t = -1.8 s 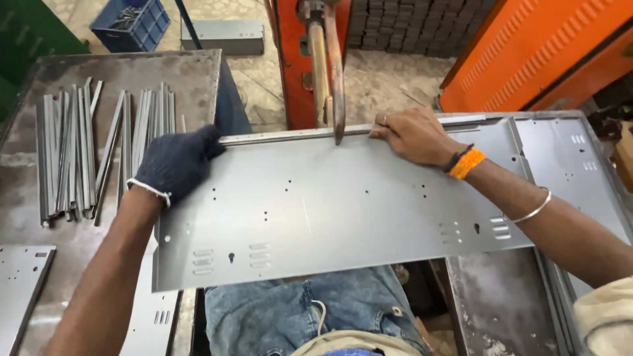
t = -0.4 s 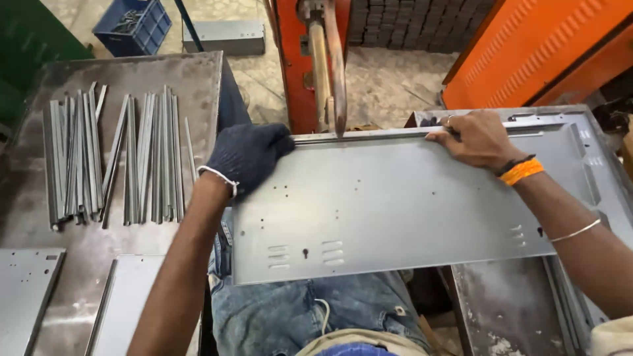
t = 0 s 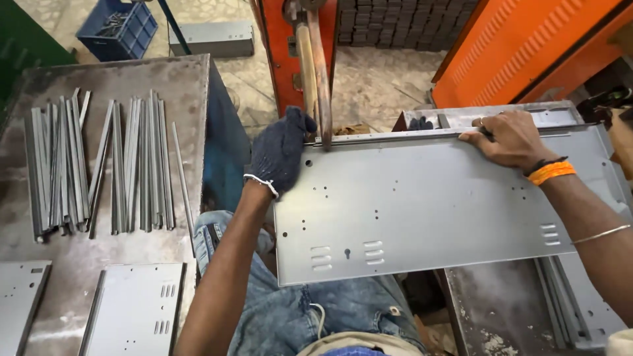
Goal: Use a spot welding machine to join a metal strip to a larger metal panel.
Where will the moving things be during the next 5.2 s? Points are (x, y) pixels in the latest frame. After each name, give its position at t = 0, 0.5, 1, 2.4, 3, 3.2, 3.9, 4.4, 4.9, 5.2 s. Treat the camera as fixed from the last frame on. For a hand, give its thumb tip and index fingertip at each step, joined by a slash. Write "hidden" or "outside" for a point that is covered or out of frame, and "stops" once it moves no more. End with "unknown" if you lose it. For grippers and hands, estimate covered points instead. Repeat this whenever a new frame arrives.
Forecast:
grey metal panel with vent slots: (445, 205) (396, 199) (293, 212) (198, 244) (259, 278) (264, 280) outside (161, 300) stops
long square metal bar: (445, 133) (405, 129) (297, 141) (204, 164) (248, 212) (252, 213) (272, 197) (321, 205) (545, 203) (542, 207)
thin metal strip: (445, 140) (406, 136) (300, 148) (199, 170) (250, 225) (252, 228) outside (77, 341) hidden hidden
left hand: (296, 112)/(311, 131) (271, 146)/(264, 141) (229, 154)/(219, 138) (247, 163)/(238, 163) (305, 206)/(293, 201) (294, 217)/(286, 209) (51, 333)/(47, 333) (292, 193)/(307, 199) (453, 190)/(456, 191) (455, 194)/(456, 198)
right hand: (463, 138)/(480, 131) (418, 136)/(439, 130) (369, 136)/(380, 137) (364, 142)/(363, 141) (339, 208)/(337, 179) (365, 192)/(358, 180) (350, 211)/(359, 204) (355, 224)/(365, 213) (522, 190)/(534, 192) (524, 203)/(539, 200)

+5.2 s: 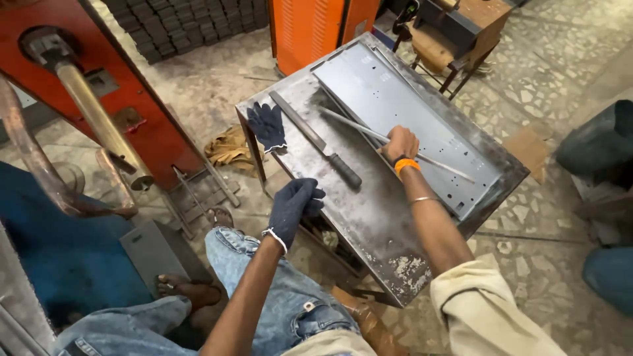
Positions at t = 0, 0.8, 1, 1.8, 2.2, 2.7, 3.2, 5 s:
grey metal panel with vent slots: (410, 124) (305, 79) (289, 88) (184, 214) (125, 212) (175, 196) (213, 186) (192, 198)
long square metal bar: (396, 144) (432, 78) (429, 76) (334, 54) (200, 132) (123, 149) (124, 141) (111, 146)
left hand: (309, 183)/(316, 184) (259, 144)/(265, 135) (220, 198)/(207, 196) (136, 319)/(132, 297) (169, 265)/(165, 243) (171, 270)/(154, 248) outside outside
right hand: (382, 148)/(391, 140) (389, 92)/(395, 117) (423, 64)/(408, 86) (336, 59)/(329, 50) (203, 139)/(208, 126) (121, 154)/(145, 134) (119, 141)/(147, 135) (110, 147)/(116, 141)

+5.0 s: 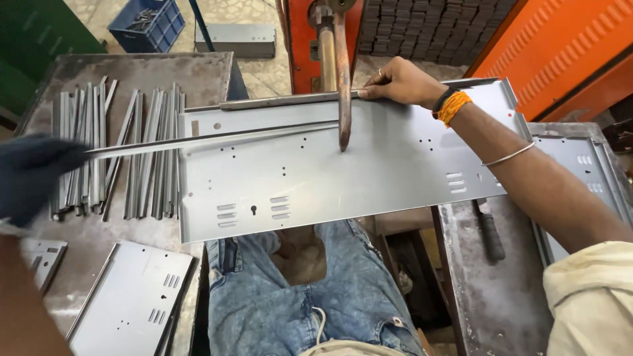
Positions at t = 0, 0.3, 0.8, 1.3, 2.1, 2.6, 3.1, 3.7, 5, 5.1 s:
grey metal panel with vent slots: (351, 163) (354, 163) (348, 157) (352, 158) (349, 187) (357, 215) (356, 218) (401, 217) (453, 220) (421, 215)
long square metal bar: (361, 94) (358, 93) (343, 94) (354, 95) (362, 116) (367, 144) (366, 146) (410, 147) (458, 150) (433, 146)
thin metal strip: (203, 141) (323, 118) (343, 100) (355, 101) (362, 122) (367, 150) (365, 151) (410, 155) (457, 157) (432, 153)
left hand: (63, 159)/(65, 153) (250, 127)/(235, 122) (218, 106)/(222, 97) (224, 92)/(231, 79) (228, 126)/(232, 123) (231, 156)/(234, 146) (230, 155)/(230, 147) (275, 150)/(277, 143) (323, 135)/(320, 135) (293, 126)/(291, 127)
right hand: (364, 94)/(364, 92) (362, 92)/(365, 91) (373, 98)/(370, 89) (376, 99)/(370, 90) (400, 117)/(409, 125) (410, 145)/(412, 149) (404, 147)/(412, 149) (423, 152)/(441, 150) (470, 155)/(483, 145) (444, 154)/(456, 142)

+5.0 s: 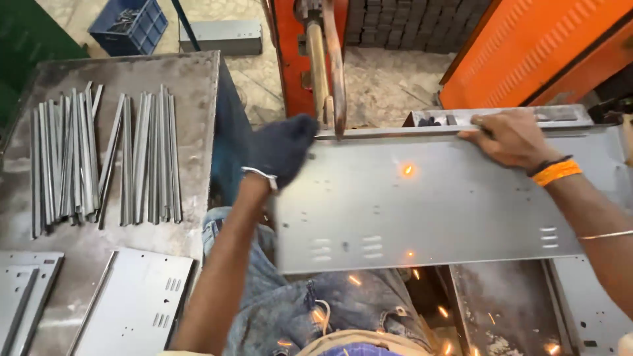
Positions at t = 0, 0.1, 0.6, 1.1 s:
grey metal panel with vent slots: (450, 200) (418, 197) (297, 202) (290, 207)
long square metal bar: (450, 130) (425, 127) (313, 130) (301, 134)
thin metal strip: (450, 136) (425, 134) (312, 137) (300, 141)
left hand: (315, 125)/(313, 125) (285, 118)/(282, 120) (191, 119)/(182, 111) (320, 141)/(307, 138)
right hand: (463, 134)/(475, 123) (437, 135)/(448, 122) (369, 132)/(387, 136) (363, 135)/(383, 139)

